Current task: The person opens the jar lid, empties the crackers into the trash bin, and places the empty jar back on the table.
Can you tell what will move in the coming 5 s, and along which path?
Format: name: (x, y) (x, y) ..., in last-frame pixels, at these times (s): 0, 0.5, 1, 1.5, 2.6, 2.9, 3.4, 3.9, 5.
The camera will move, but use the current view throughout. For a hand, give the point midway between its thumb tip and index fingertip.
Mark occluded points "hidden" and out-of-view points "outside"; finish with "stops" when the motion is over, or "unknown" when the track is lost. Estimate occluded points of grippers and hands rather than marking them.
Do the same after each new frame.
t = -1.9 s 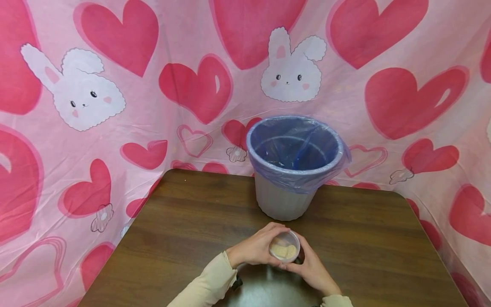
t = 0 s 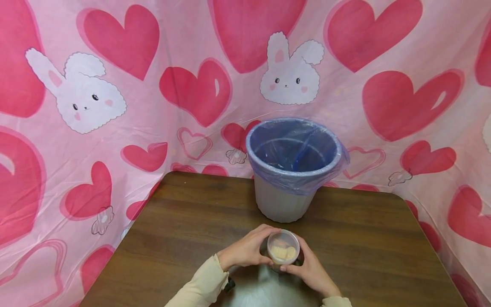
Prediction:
left hand: (278, 250) (277, 248) (276, 247) (279, 248) (288, 252) (290, 252) (291, 253) (292, 254) (285, 252)

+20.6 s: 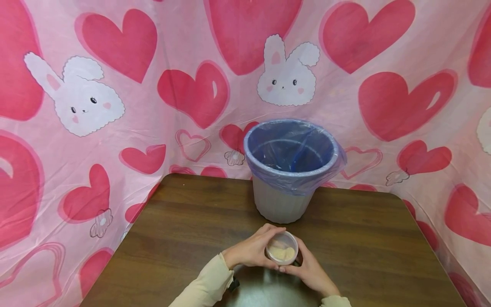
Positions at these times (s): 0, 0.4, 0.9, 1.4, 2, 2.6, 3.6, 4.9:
left hand: (283, 252) (279, 251) (278, 247) (282, 249) (288, 251) (292, 252) (293, 253) (291, 249)

